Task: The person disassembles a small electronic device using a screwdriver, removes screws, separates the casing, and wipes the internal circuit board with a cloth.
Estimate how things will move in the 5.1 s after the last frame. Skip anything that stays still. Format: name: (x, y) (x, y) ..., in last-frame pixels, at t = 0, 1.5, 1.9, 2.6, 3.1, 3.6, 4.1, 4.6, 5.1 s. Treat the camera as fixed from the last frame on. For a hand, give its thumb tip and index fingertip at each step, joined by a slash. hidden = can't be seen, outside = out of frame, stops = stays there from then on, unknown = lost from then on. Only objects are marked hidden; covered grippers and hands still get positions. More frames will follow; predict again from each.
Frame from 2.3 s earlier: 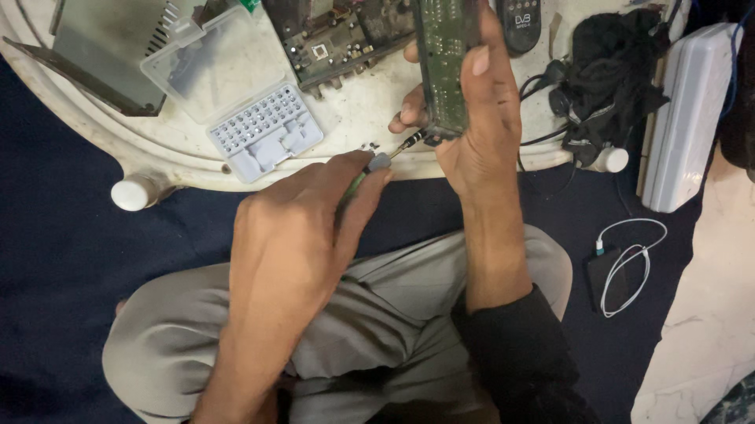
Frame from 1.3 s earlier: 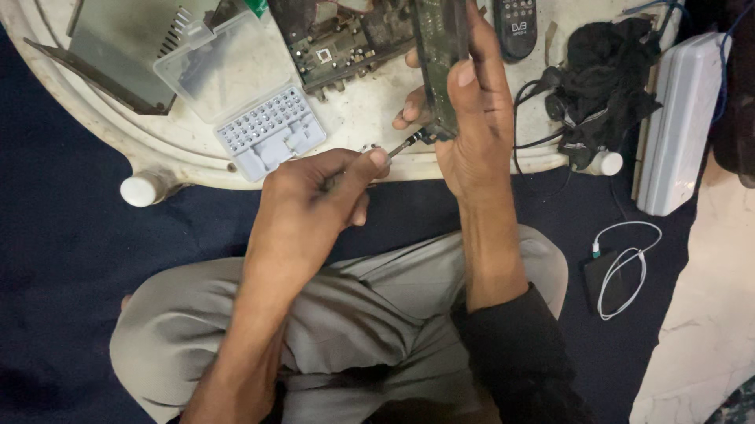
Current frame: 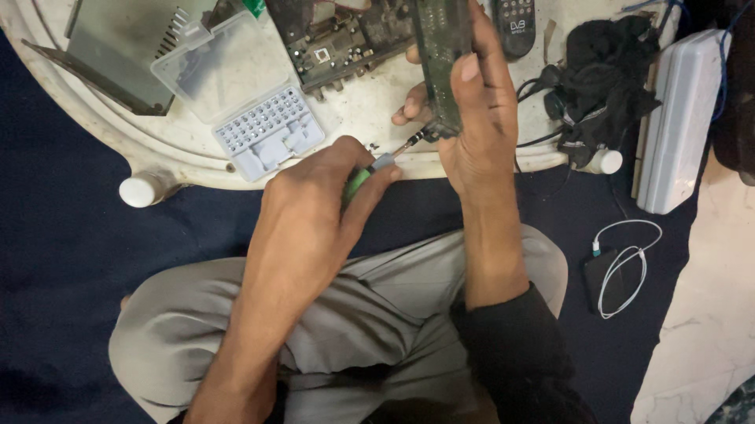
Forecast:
green-handled screwdriver: (380, 164) (380, 165) (376, 159) (368, 153) (355, 152) (352, 153) (341, 151) (343, 138) (347, 124)
narrow display circuit board: (444, 61) (452, 61) (455, 61) (464, 57) (444, 59) (444, 64) (430, 71) (446, 73) (450, 73)
black plastic front panel casing: (444, 68) (453, 67) (455, 67) (462, 62) (441, 64) (441, 70) (428, 73) (445, 77) (449, 77)
left hand: (392, 175)/(362, 170) (387, 176)/(357, 173) (383, 169)/(360, 174) (369, 161)/(344, 172) (360, 153)/(334, 168) (352, 158)/(329, 168) (343, 157)/(314, 162) (348, 142)/(322, 147) (346, 142)/(319, 126)
right hand: (475, 70)/(461, 13) (484, 62)/(468, 17) (491, 55)/(464, 12) (492, 48)/(471, 17) (411, 105)/(447, 37) (406, 111)/(451, 44) (387, 135)/(420, 59) (402, 102)/(431, 51) (490, 63)/(433, 55)

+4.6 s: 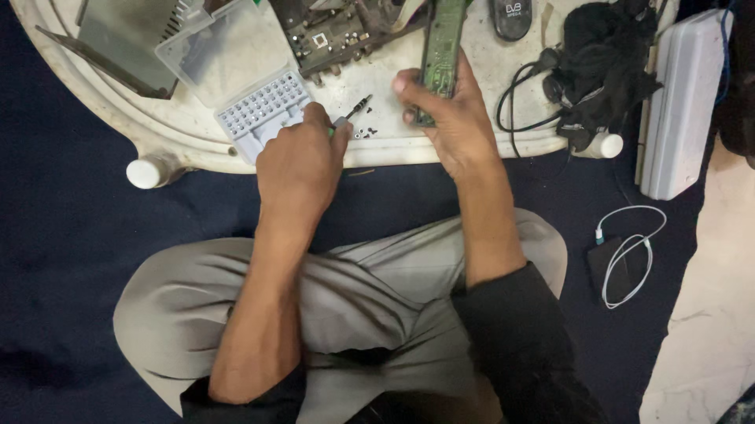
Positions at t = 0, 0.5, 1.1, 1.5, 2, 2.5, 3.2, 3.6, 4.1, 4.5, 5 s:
green-handled screwdriver: (341, 122) (346, 109) (295, 149) (295, 149) (295, 149) (295, 149) (295, 149) (295, 149) (295, 149) hidden hidden
narrow display circuit board: (442, 57) (445, 54) (423, 66) (409, 65) hidden hidden (402, 74) (405, 83) (399, 85) (374, 60) (368, 82)
black plastic front panel casing: (441, 61) (443, 59) (421, 68) (411, 65) (389, 48) (381, 52) (406, 72) (408, 80) (403, 80) (406, 74) (411, 75)
left hand: (346, 128)/(322, 133) (346, 129)/(319, 113) (398, 65)/(394, 7) (397, 54)/outside (378, 65)/(349, 8) (361, 67)/(347, 23) (382, 47)/outside (374, 52)/(365, 4) (407, 63)/(360, 10) (385, 55)/(343, 6) (344, 59)/(335, 13)
right hand: (398, 86)/(428, 37) (483, 41)/(428, 38) (449, 65)/(406, 63) (426, 76)/(403, 49) (407, 89)/(418, 43) (390, 94)/(412, 42) (431, 80)/(406, 57) (435, 81)/(393, 58) (428, 78)/(396, 64) (435, 72)/(401, 55) (440, 73)/(407, 58)

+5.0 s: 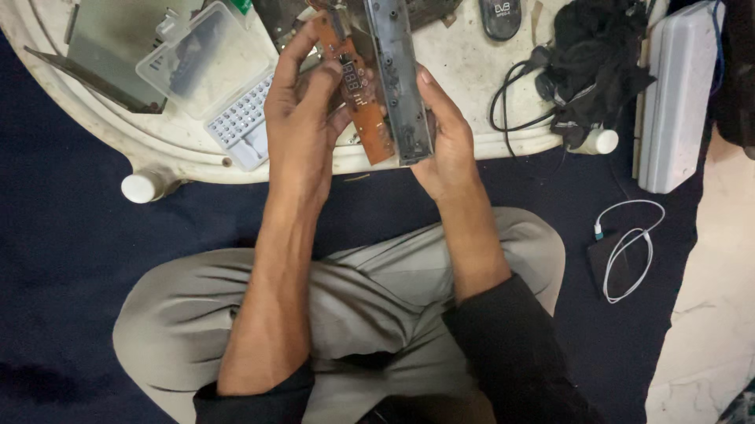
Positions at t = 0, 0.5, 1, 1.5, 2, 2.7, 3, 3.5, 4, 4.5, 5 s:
narrow display circuit board: (355, 90) (355, 87) (380, 91) (374, 89) (373, 92) (368, 94) (368, 95) (368, 98) (369, 97) (366, 110) (366, 110)
black plastic front panel casing: (399, 80) (412, 79) (434, 75) (437, 82) (431, 86) (427, 87) (429, 87) (431, 89) (433, 92) (437, 85) (428, 82)
left hand: (330, 68)/(319, 23) (328, 74)/(322, 27) (355, 80)/(344, 35) (347, 79)/(344, 46) (346, 79)/(347, 50) (341, 80)/(344, 50) (342, 82)/(345, 55) (341, 83)/(346, 53) (340, 81)/(348, 50) (342, 72)/(359, 44) (420, 128)/(365, 40)
right hand: (427, 77)/(394, 64) (442, 75)/(412, 51) (458, 74)/(436, 54) (467, 72)/(439, 43) (460, 74)/(436, 43) (455, 77)/(428, 52) (456, 76)/(427, 51) (465, 74)/(429, 47) (480, 72)/(430, 31) (481, 73)/(440, 29) (465, 71)/(440, 31)

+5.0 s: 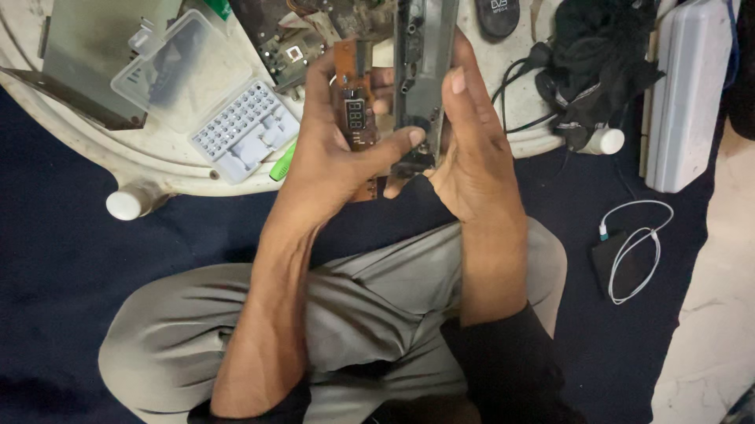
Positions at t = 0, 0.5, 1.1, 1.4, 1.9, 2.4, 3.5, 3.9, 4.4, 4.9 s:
black plastic front panel casing: (423, 85) (425, 87) (424, 89) (429, 89) (429, 85) (426, 82) (426, 77) (431, 75) (431, 74) (426, 41)
left hand: (414, 134)/(355, 40) (408, 140)/(355, 51) (409, 137)/(361, 36) (404, 118)/(365, 41) (351, 71)/(368, 51) (372, 86)/(367, 50) (367, 85)/(365, 65) (367, 85)/(363, 62) (346, 69)/(362, 63) (334, 68)/(354, 61)
right hand: (462, 75)/(437, 27) (464, 71)/(437, 14) (466, 81)/(435, 31) (471, 76)/(441, 25) (467, 74)/(433, 36) (464, 89)/(434, 53) (452, 78)/(422, 78) (451, 79)/(439, 67) (453, 73)/(458, 49) (404, 105)/(392, 81)

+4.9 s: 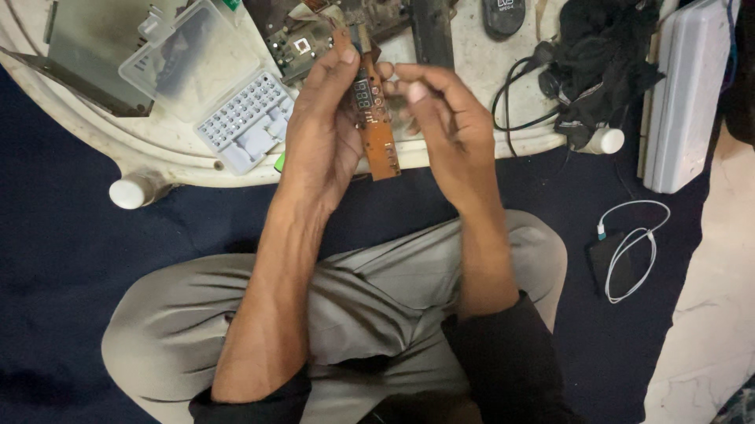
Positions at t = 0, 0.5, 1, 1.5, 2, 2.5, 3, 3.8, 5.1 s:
narrow display circuit board: (369, 104) (373, 97) (378, 94) (386, 85) (401, 72) (402, 72) (397, 74) (409, 73) (380, 70)
black cloth: (605, 68) (605, 68) (605, 68) (605, 68) (605, 68) (605, 68) (605, 68) (605, 68) (427, 11)
left hand: (344, 55)/(362, 50) (344, 58)/(364, 40) (340, 64)/(363, 37) (358, 74)/(363, 61) (368, 79)/(364, 65) (347, 65)/(354, 67) (351, 64)/(326, 31) (359, 76)/(333, 69) (324, 45)/(335, 43)
right hand: (411, 94)/(400, 69) (399, 108)/(400, 83) (401, 109)/(405, 75) (411, 104)/(407, 66) (418, 101)/(412, 41) (409, 108)/(414, 43) (410, 103)/(412, 54) (422, 84)/(450, 28) (491, 58)/(489, 44)

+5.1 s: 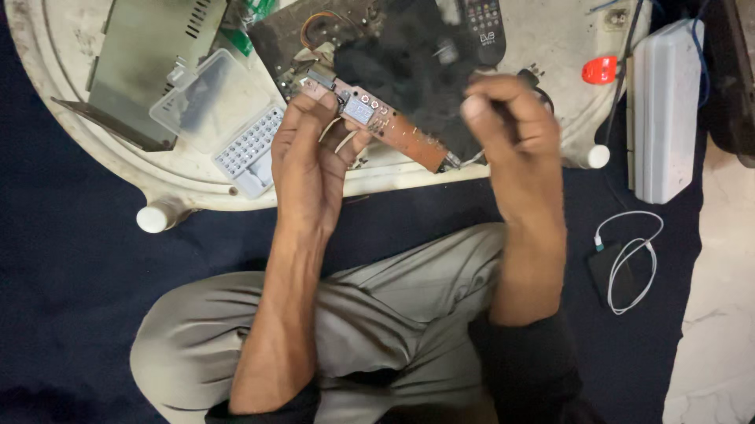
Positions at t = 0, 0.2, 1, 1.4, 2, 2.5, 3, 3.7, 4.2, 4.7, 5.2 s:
narrow display circuit board: (372, 118) (362, 114) (319, 74) (368, 74) (396, 73) (375, 77) (372, 68) (373, 68) (380, 68) (379, 68) (386, 69)
black cloth: (410, 68) (396, 81) (366, 102) (404, 125) (391, 151) (368, 194) (373, 187) (388, 191) (394, 187) (385, 191) (378, 201)
left hand: (322, 100)/(332, 98) (317, 94)/(327, 94) (383, 118)/(360, 80) (384, 137)/(380, 107) (393, 179)/(386, 154) (310, 145)/(291, 151) (347, 146)/(330, 89) (366, 154)/(364, 116) (375, 174)/(381, 122) (346, 149)/(342, 90) (341, 149)/(341, 133)
right hand: (467, 106)/(465, 94) (413, 133)/(413, 117) (367, 163)/(395, 89) (411, 82)/(410, 49) (440, 60)/(431, 68) (418, 58)/(406, 46) (375, 96)/(378, 71) (391, 80)/(398, 67) (400, 74)/(407, 56) (394, 78)/(405, 55) (401, 74)/(409, 46)

